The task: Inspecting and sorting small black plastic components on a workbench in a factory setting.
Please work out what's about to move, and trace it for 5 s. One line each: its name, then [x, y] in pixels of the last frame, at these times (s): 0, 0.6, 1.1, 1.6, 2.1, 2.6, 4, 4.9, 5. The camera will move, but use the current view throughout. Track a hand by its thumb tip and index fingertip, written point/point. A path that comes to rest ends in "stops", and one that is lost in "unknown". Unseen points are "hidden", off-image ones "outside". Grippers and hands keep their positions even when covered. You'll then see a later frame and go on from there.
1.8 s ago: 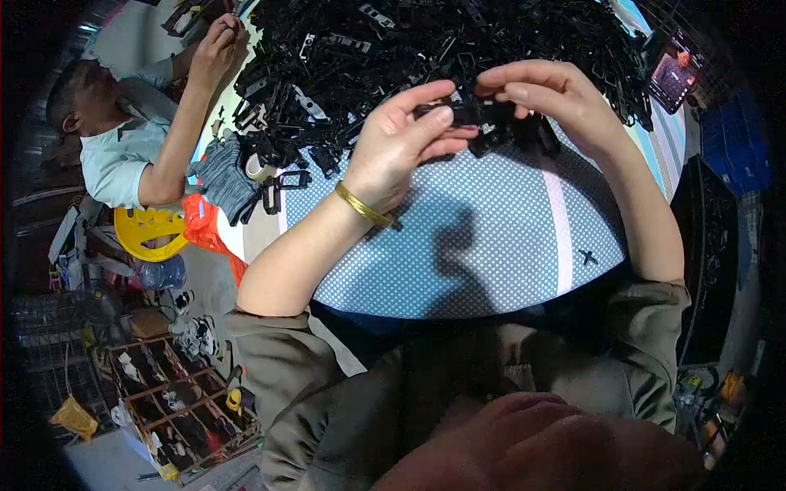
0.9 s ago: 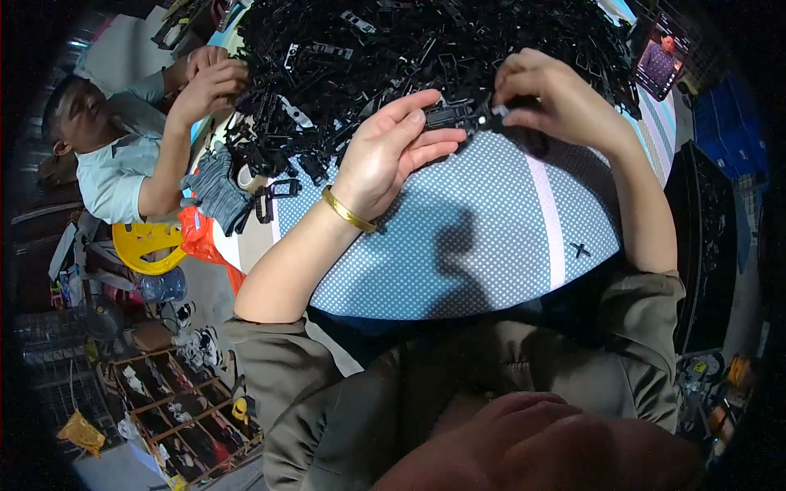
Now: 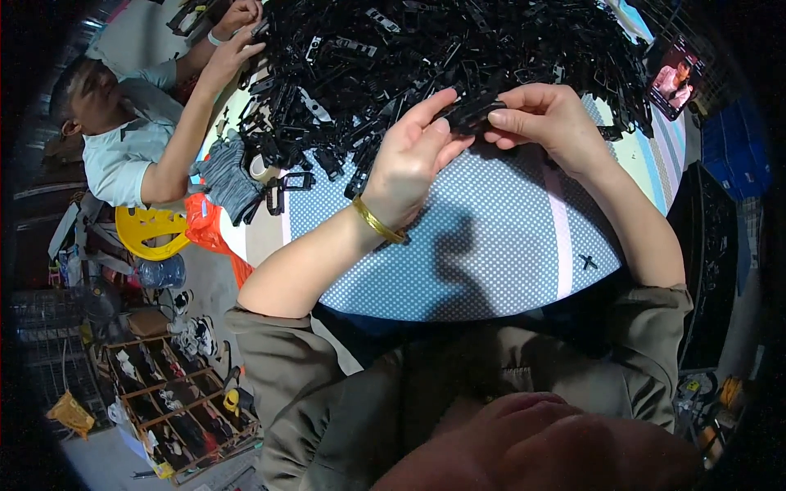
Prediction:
black plastic toy car chassis: [464, 115] [459, 115] [460, 126] [479, 123] [490, 238] stops
black plastic toy car chassis: hidden hidden hidden hidden hidden [431, 88] [458, 126] [494, 168] [490, 161]
left hand: [445, 121]/[452, 97] [439, 117]/[445, 91] [451, 121]/[446, 90] [463, 123]/[464, 87] [493, 191]/[490, 151] [427, 100]/[424, 77] [443, 124]/[454, 113] [486, 168]/[496, 156] [475, 155]/[488, 148]
right hand: [492, 116]/[484, 108] [488, 121]/[492, 117] [482, 135]/[487, 126] [497, 131]/[488, 113] [512, 134]/[507, 119] [534, 122]/[533, 101] [495, 147]/[477, 128] [528, 138]/[514, 98] [521, 131]/[500, 84]

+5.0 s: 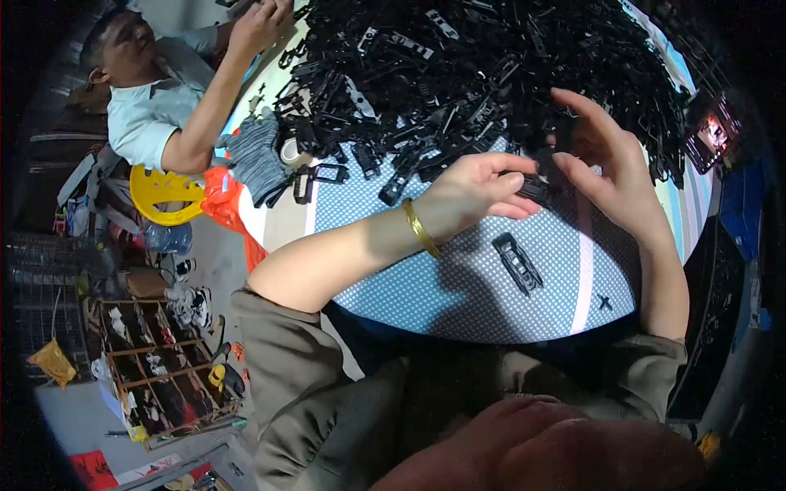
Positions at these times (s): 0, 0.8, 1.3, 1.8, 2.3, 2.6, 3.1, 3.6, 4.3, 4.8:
black plastic toy car chassis: [531, 188] [533, 158] [526, 152] [552, 254] [543, 262] stops
black plastic toy car chassis: hidden hidden hidden hidden hidden [497, 143] [492, 186] [503, 148] [510, 150] [527, 180]
left hand: [519, 180]/[529, 174] [511, 150]/[521, 134] [519, 152]/[520, 114] [529, 262]/[557, 241] [514, 175]/[524, 147] [520, 161]/[513, 105] [500, 192]/[503, 174] [489, 131]/[505, 132] [496, 134]/[510, 124] [517, 169]/[525, 159]
right hand: [567, 164]/[555, 113] [536, 181]/[532, 141] [542, 172]/[532, 143] [546, 161]/[530, 136] [559, 133]/[553, 107] [561, 123]/[551, 90] [530, 176]/[508, 159] [539, 155]/[533, 141] [528, 173]/[518, 155] [567, 149]/[558, 131]

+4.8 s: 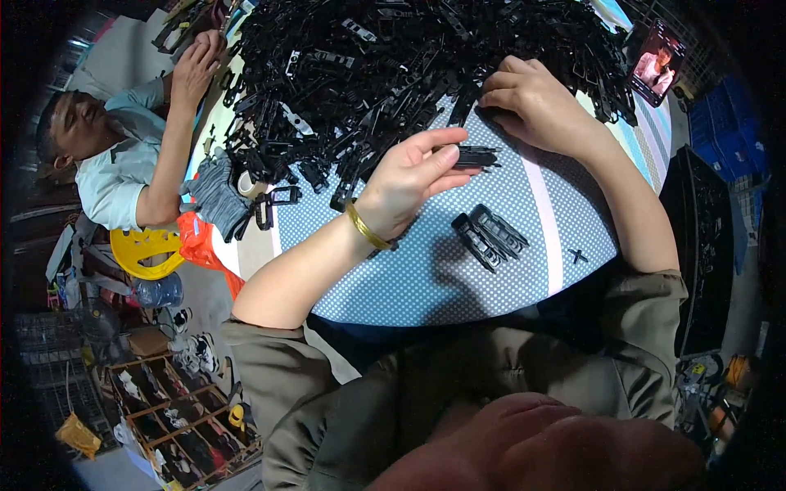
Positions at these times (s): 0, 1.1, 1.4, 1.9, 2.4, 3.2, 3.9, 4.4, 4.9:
black plastic toy car chassis: [469, 157] [442, 131] [441, 136] [496, 202] [502, 200] stops
black plastic toy car chassis: hidden hidden hidden hidden hidden hidden [427, 119] [427, 118] [470, 159]
left hand: [452, 149]/[462, 138] [429, 131]/[437, 117] [438, 136]/[439, 107] [494, 221]/[505, 184] [423, 145]/[419, 121] [442, 147]/[448, 126] [409, 120]/[425, 108] [417, 116]/[429, 97] [452, 151]/[465, 134]
right hand: [504, 117]/[491, 102] [471, 135]/[459, 109] [468, 140]/[452, 113] [516, 52]/[502, 39] [490, 73]/[482, 54] [499, 51]/[496, 39] [456, 123]/[450, 111] [454, 132]/[438, 121] [493, 72]/[474, 52]

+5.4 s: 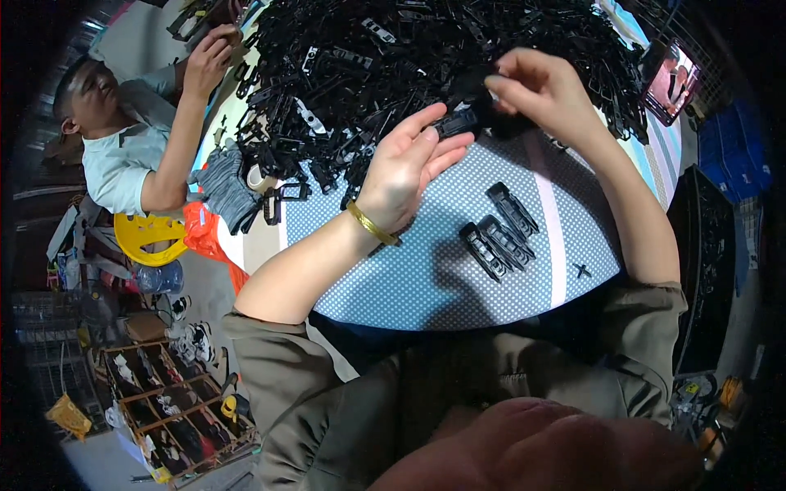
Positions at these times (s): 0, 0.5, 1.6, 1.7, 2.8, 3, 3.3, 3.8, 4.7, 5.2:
black plastic toy car chassis: [456, 124] [444, 119] [472, 133] [481, 146] [518, 249] stops
black plastic toy car chassis: hidden hidden hidden hidden [486, 135] [463, 124] [446, 116] [451, 121] [446, 121] [493, 179]
black plastic frame piece: [481, 88] [463, 104] hidden hidden hidden hidden hidden hidden hidden hidden
small black plastic insert: hidden hidden hidden hidden hidden [495, 56] [479, 89] [469, 116] hidden hidden
left hand: [431, 126]/[441, 111] [423, 122]/[429, 103] [456, 135]/[459, 103] [465, 148]/[470, 116] [469, 161]/[471, 150] [462, 150]/[460, 135] [426, 111]/[442, 109] [431, 122]/[445, 109] [430, 119]/[437, 94] [483, 185]/[499, 152]
right hand: [488, 85]/[493, 82] [471, 115]/[475, 120] [494, 105]/[483, 95] [505, 105]/[494, 90] [497, 67]/[492, 54] [496, 65]/[505, 60] [479, 110]/[464, 71] [471, 126]/[462, 103] [469, 129]/[452, 106] [538, 31]/[534, 20]

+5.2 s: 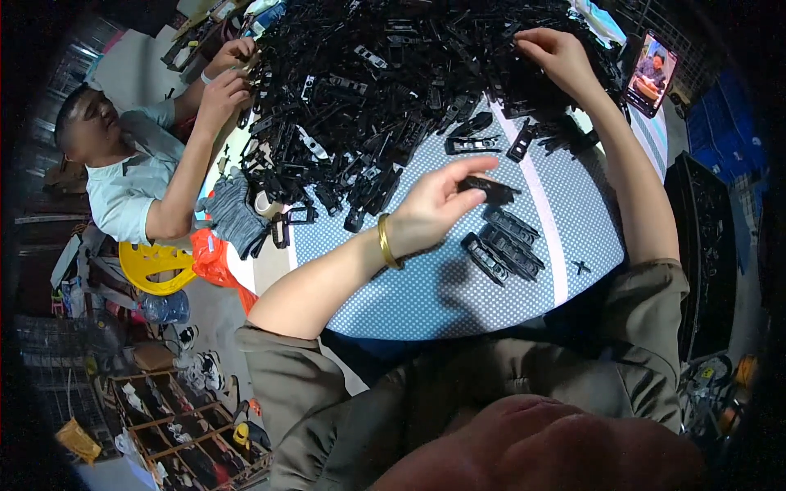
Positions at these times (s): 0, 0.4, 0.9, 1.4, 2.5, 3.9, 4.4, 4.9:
black plastic toy car chassis: [489, 190] [489, 202] [455, 145] [454, 145] [452, 149] [465, 218] stops
black plastic frame piece: hidden hidden [460, 80] [478, 139] hidden hidden hidden hidden
left hand: [479, 197]/[492, 164] [484, 212]/[499, 183] [435, 145]/[449, 130] [437, 149]/[441, 127] [439, 149]/[439, 119] [444, 173]/[461, 153] [442, 161]/[441, 142] [424, 127]/[441, 125]
right hand: [519, 44]/[514, 33] [428, 14]/outside [462, 71]/[455, 50] [472, 142]/[473, 127] [469, 161]/[457, 142] [498, 82]/[490, 69] [498, 123]/[484, 104] [480, 136]/[471, 116]

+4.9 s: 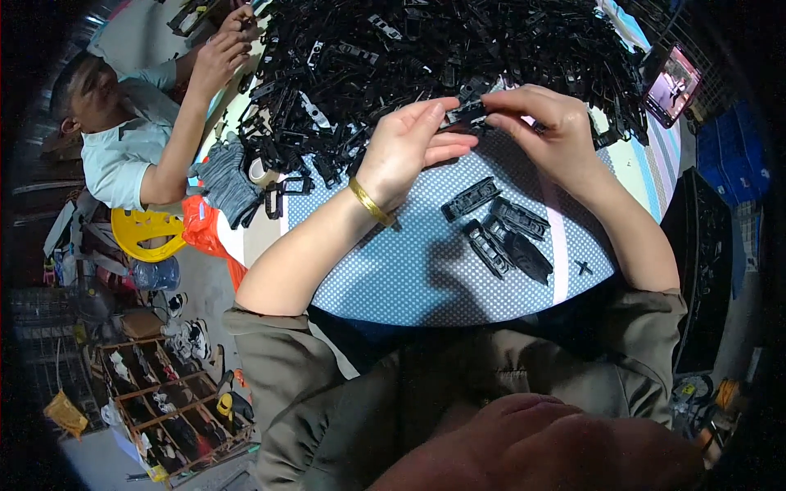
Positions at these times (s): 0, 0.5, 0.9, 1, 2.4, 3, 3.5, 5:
black plastic toy car chassis: [462, 117] [465, 122] [465, 116] [460, 118] [458, 113] [449, 116] [461, 116] [497, 212]
left hand: [435, 104]/[452, 104] [448, 116]/[460, 109] [450, 114]/[455, 98] [454, 117]/[461, 98] [431, 111]/[443, 96] [444, 118]/[439, 93] [458, 122]/[466, 92] [475, 148]/[484, 143]
right hand: [495, 119]/[486, 97] [483, 130]/[473, 103] [493, 114]/[489, 90] [484, 127]/[482, 112] [482, 108]/[481, 108] [481, 122]/[493, 118] [501, 112]/[490, 98] [503, 16]/[511, 13]

